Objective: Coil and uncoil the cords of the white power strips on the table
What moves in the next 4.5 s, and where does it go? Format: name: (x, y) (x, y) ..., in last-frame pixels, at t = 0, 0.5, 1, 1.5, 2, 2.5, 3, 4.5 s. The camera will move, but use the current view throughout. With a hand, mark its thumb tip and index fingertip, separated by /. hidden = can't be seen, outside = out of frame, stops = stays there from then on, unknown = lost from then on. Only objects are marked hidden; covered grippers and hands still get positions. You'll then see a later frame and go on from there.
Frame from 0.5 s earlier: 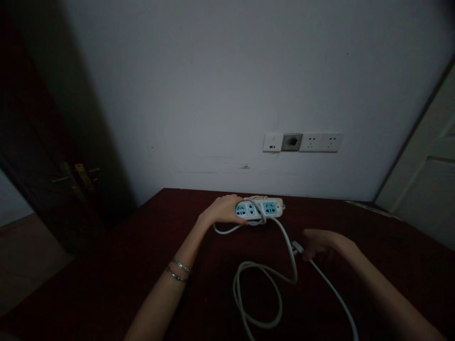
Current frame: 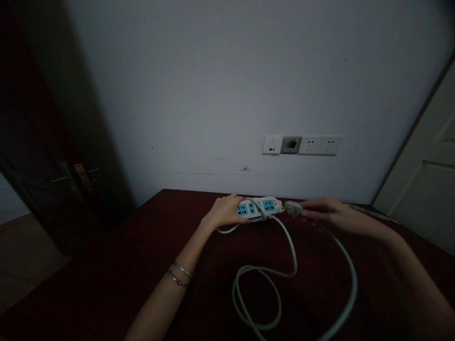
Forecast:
white power strip with blue sockets and grey cord: (255, 207) (252, 205) (255, 207) (254, 212) (257, 221) (254, 236) (250, 240) (248, 238)
left hand: (250, 223)/(246, 203) (251, 220)/(246, 198) (252, 221)/(250, 197) (252, 224)/(248, 204) (257, 233)/(254, 211) (260, 252)/(257, 228) (255, 228)/(259, 225) (249, 229)/(250, 229)
right hand: (299, 216)/(298, 221) (265, 209)/(266, 193) (269, 211)/(269, 198) (269, 216)/(266, 206) (273, 222)/(270, 222) (269, 233)/(264, 235) (267, 231)/(264, 223) (270, 237)/(259, 229)

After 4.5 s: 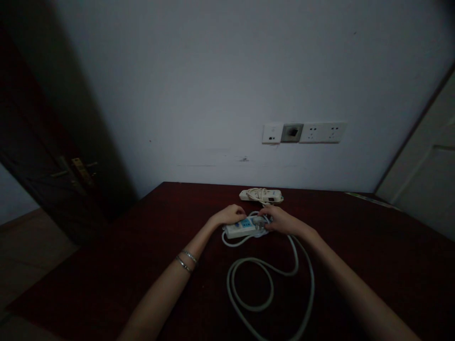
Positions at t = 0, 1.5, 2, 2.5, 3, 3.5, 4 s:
white power strip with blue sockets and grey cord: (245, 227) (238, 193) (232, 187) (234, 180) (239, 180) (237, 185) (234, 184)
left hand: (247, 218)/(247, 219) (241, 206)/(233, 196) (234, 200)/(225, 190) (239, 194)/(228, 179) (243, 193)/(231, 177) (244, 197)/(231, 183) (241, 195)/(231, 185)

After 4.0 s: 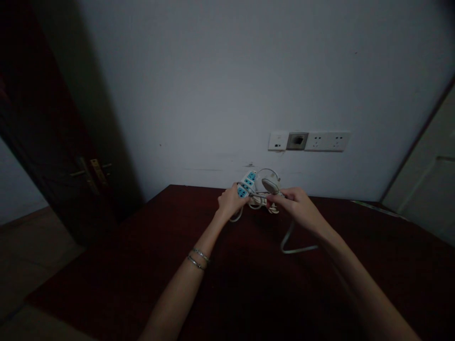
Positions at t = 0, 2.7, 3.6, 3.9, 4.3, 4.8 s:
white power strip with blue sockets and grey cord: (245, 188) (247, 190) (251, 189) (246, 192) (252, 197) (248, 199)
left hand: (250, 198)/(239, 189) (253, 201)/(241, 186) (255, 191)/(255, 193) (250, 193)/(250, 195) (257, 196)/(252, 191) (247, 191)/(244, 201)
right hand: (267, 196)/(269, 209) (342, 197)/(351, 216) (266, 197)/(263, 201) (267, 199)/(273, 209) (275, 196)/(281, 207) unknown

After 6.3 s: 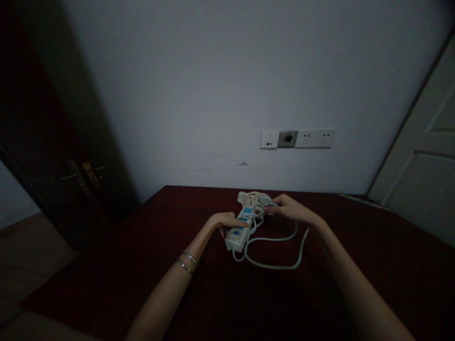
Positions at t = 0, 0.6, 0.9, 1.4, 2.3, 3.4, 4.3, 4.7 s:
white power strip with blue sockets and grey cord: (240, 230) (241, 240) (241, 246) (241, 242) (241, 240) (248, 242) (208, 198) (213, 215)
left hand: (250, 228)/(238, 231) (245, 241)/(237, 233) (253, 233)/(271, 217) (251, 220)/(266, 215) (243, 216)/(246, 212) (259, 233)/(246, 217) (203, 186)/(192, 183) (217, 202)/(211, 198)
right hand: (263, 209)/(272, 217) (266, 220)/(276, 225) (271, 224)/(283, 228) (277, 232)/(291, 234) (300, 221)/(311, 229) (302, 203)/(318, 213) unknown

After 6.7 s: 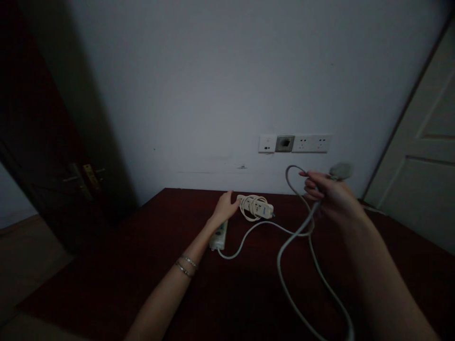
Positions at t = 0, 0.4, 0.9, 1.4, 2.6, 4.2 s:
left hand: (239, 201)/(234, 193) (267, 202)/(257, 186) (235, 215)/(243, 212) (206, 225)/(215, 220) (268, 200)/(270, 209) (227, 184)/(218, 191)
right hand: (306, 174)/(300, 175) (263, 171)/(260, 180) (275, 122)/(270, 149) (339, 68)/(358, 76) (336, 122)/(339, 127) unknown

